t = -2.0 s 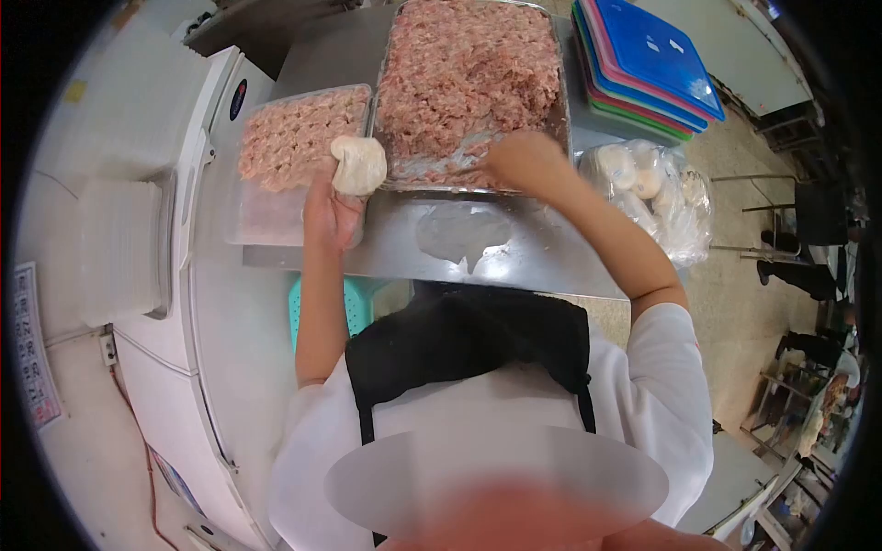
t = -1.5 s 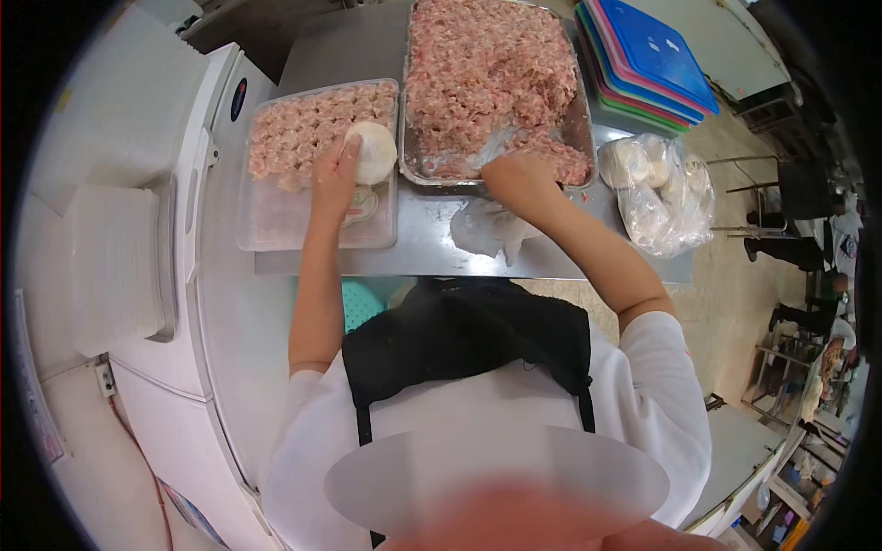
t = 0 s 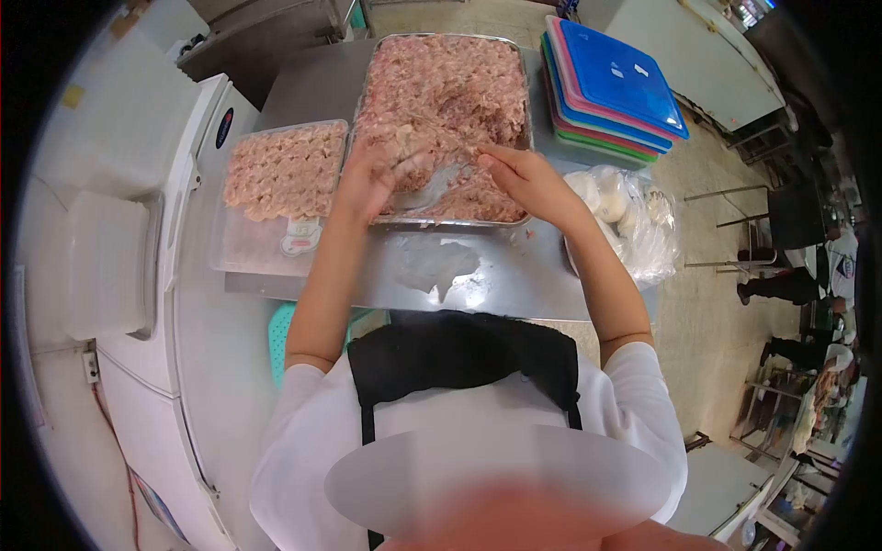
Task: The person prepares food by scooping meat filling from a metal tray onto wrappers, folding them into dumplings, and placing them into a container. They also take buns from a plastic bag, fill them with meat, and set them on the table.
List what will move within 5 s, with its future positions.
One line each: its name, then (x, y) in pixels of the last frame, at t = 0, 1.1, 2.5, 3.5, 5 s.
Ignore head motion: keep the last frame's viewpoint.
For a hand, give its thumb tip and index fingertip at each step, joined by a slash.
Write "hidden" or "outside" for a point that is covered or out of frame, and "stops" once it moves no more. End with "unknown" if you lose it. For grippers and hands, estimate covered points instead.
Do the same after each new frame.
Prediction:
flat meat-covered spatula: (458, 147) (473, 160) (443, 227) (503, 123) (457, 201)
round dumpling wrapper: (395, 152) (414, 162) (230, 223) hidden hidden
left hand: (382, 139)/(391, 124) (437, 183)/(428, 145) (241, 233)/(226, 208) (313, 219)/(310, 192) (598, 276)/(624, 251)
right hand: (481, 164)/(475, 160) (518, 174)/(507, 153) (430, 273)/(435, 258) (520, 134)/(527, 134) (673, 207)/(652, 212)

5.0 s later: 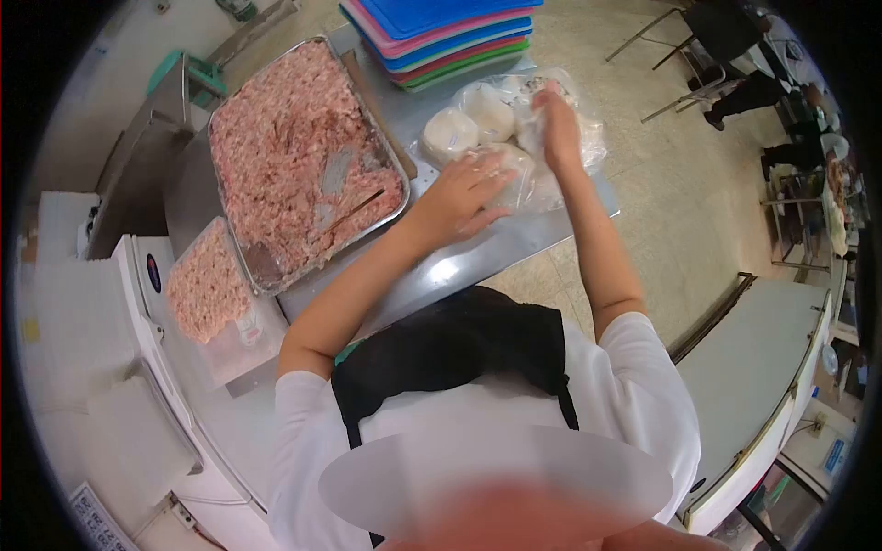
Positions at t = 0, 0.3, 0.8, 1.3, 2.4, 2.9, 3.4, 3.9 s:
large clear plastic bag of wrapper packs: (515, 141) (518, 131) (510, 144) (514, 144) (512, 147) (512, 146) (508, 160) (511, 147)
stack of round dumpling wrappers: hidden hidden hidden hidden hidden hidden (537, 121) (360, 254)
small translucent plastic wrapping: hidden hidden hidden hidden hidden hidden (537, 121) (366, 248)
left hand: (502, 215)/(513, 173) (541, 194)/(535, 166) (485, 212)/(474, 194) (487, 199)/(493, 169) (478, 184)/(481, 157) (478, 185)/(478, 158) (475, 172)/(476, 130) (361, 274)/(350, 218)
right hand: (550, 87)/(533, 105) (547, 125)/(539, 122) (555, 153)/(559, 142) (525, 140)/(513, 110) (544, 140)/(509, 104) (535, 137)/(517, 99) (540, 154)/(555, 99) (377, 293)/(353, 216)

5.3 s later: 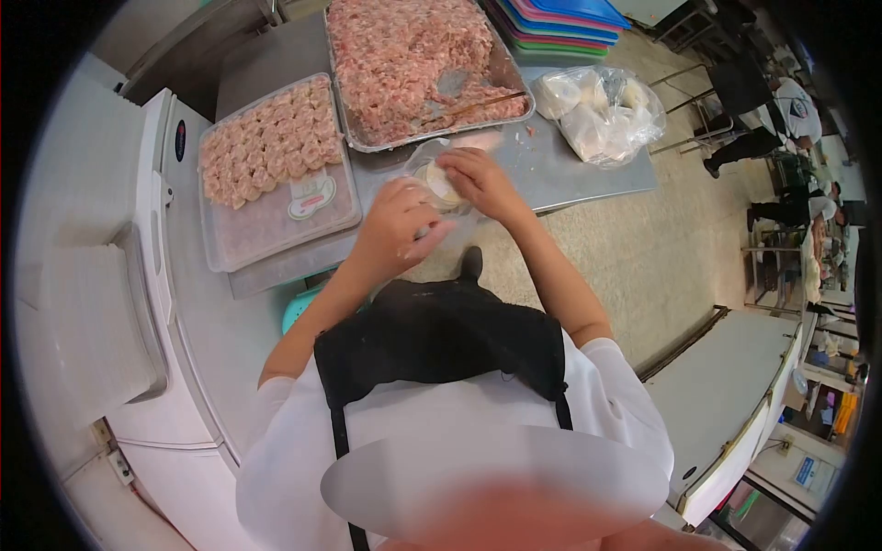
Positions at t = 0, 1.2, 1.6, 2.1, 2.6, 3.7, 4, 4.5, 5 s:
flat meat-covered spatula: (475, 106) (475, 106) (475, 106) (446, 110) (458, 118) (451, 92) (393, 120) (415, 83) (436, 59)
round dumpling wrapper: hidden hidden hidden (461, 159) (412, 162) (350, 71) (272, 84) (360, 91) (383, 73)
stack of round dumpling wrappers: (442, 180) (451, 172) (455, 169) (457, 169) (449, 172) stops
small translucent plastic wrapping: (438, 176) (458, 191) stops
left hand: (448, 227)/(433, 221) (427, 200)/(407, 167) (468, 181)/(454, 154) (459, 155)/(445, 156) (389, 150)/(396, 145) (305, 70)/(341, 51) (232, 92)/(261, 69) (310, 85)/(343, 71) (330, 57)/(370, 48)
right hand: (454, 172)/(445, 157) (522, 149)/(508, 134) (487, 139)/(475, 132) (471, 106)/(471, 107) (474, 112)/(481, 114) (472, 93)/(462, 84) (432, 119)/(420, 111) (445, 87)/(437, 83) (480, 73)/(468, 61)

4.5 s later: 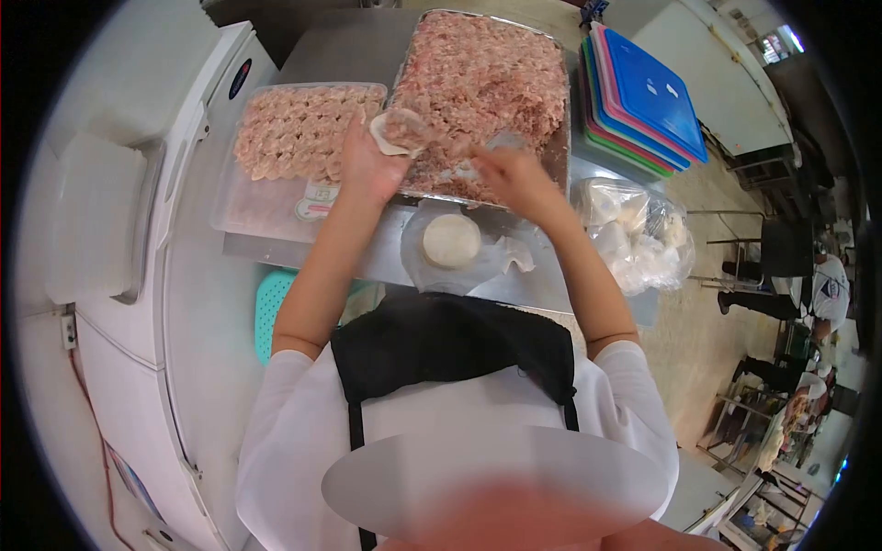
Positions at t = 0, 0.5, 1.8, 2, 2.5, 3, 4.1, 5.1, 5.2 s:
flat meat-covered spatula: (452, 149) (477, 136) (481, 156) (466, 138) (488, 158) (514, 149) (440, 180) (477, 243) (484, 247)
round dumpling wrapper: (398, 132) (427, 127) (432, 144) (415, 123) (454, 136) (440, 121) (366, 180) (231, 177) (233, 170)
left hand: (353, 107)/(393, 103) (378, 91)/(426, 92) (444, 160)/(449, 143) (444, 139)/(441, 127) (464, 159)/(473, 121) (455, 141)/(438, 110) (393, 198)/(384, 169) (239, 181)/(230, 162) (242, 173)/(233, 152)
right hand: (479, 166)/(475, 155) (517, 169)/(512, 149) (505, 174)/(497, 155) (501, 162)/(499, 146) (516, 176)/(507, 163) (529, 158)/(528, 148) (475, 201)/(472, 183) (472, 273)/(472, 257) (481, 281)/(481, 263)

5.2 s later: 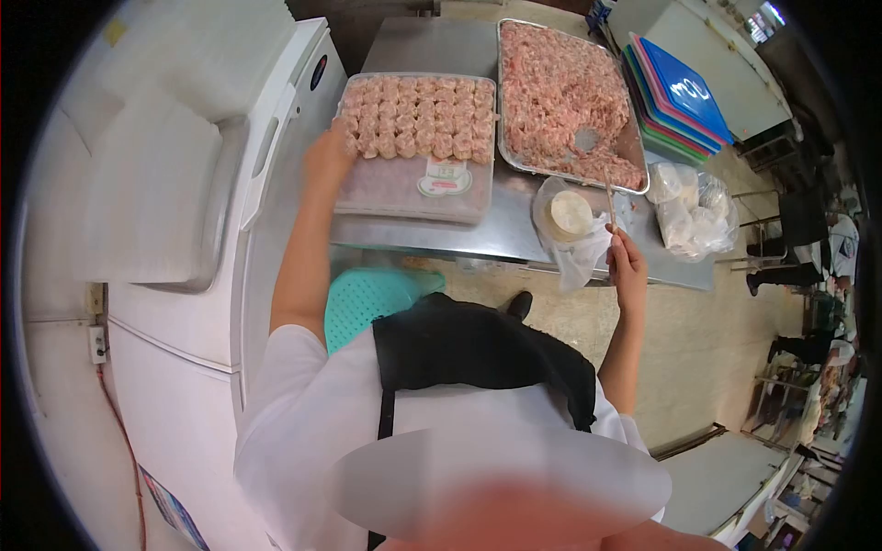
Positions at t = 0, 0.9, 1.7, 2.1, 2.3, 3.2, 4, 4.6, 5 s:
flat meat-covered spatula: (611, 211) (615, 196) (589, 127) (592, 122) (586, 111) (582, 160) (616, 132) (630, 147) (629, 151)
round dumpling wrapper: (347, 143) (365, 138) (348, 146) stops
stack of round dumpling wrappers: (569, 214) (569, 214) (569, 214) (569, 214) (569, 214) (582, 209) (587, 205) (584, 209) (579, 216)
left hand: (355, 148)/(345, 126) (368, 149)/(366, 126) (502, 117)/(507, 101) (515, 95)/(511, 85) (543, 119)/(539, 112) (585, 222)/(586, 205) (590, 186)/(592, 181) (586, 229)/(592, 208) (590, 214)/(581, 206)
right hand: (616, 237)/(608, 225) (616, 213)/(611, 202) (604, 138)/(596, 129) (608, 131)/(599, 123) (601, 116)/(596, 116) (601, 167)/(602, 168) (631, 148)/(624, 167) (643, 165)/(641, 190) (642, 169)/(639, 192)

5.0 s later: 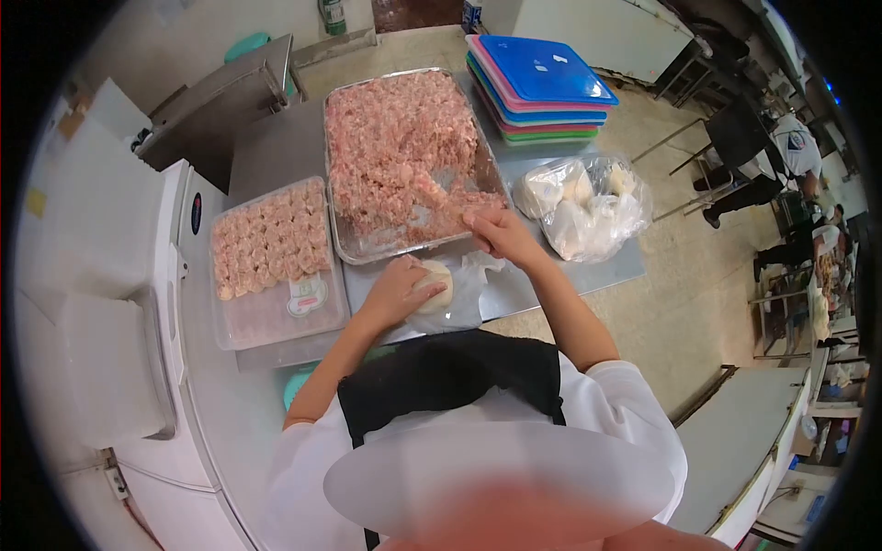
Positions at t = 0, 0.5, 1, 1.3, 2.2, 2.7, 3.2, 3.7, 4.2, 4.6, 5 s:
flat meat-covered spatula: (448, 204) (446, 200) (427, 201) (425, 202) (438, 209) (443, 189) (412, 192) (436, 212) (470, 184) (462, 181) (460, 185)
round dumpling wrapper: (434, 284) (397, 212) (365, 190) (360, 199) (396, 214) (380, 198) (373, 193) (394, 209) (413, 199) (407, 196) (414, 197)
left hand: (434, 286)/(427, 278) (381, 195)/(392, 190) (327, 174)/(364, 159) (327, 171)/(370, 162) (407, 229)/(402, 198) (396, 207)/(386, 183) (394, 208)/(389, 191) (407, 219)/(401, 196) (430, 208)/(416, 181) (428, 200)/(418, 184) (436, 206)/(424, 194)
right hand: (468, 217)/(477, 242) (468, 206)/(461, 234) (456, 222)/(453, 210) (457, 220)/(452, 204) (469, 219)/(458, 210) (473, 198)/(462, 188) (445, 205)/(443, 197) (465, 220)/(453, 207) (492, 193)/(478, 185) (494, 187)/(484, 175) (491, 196)/(479, 183)

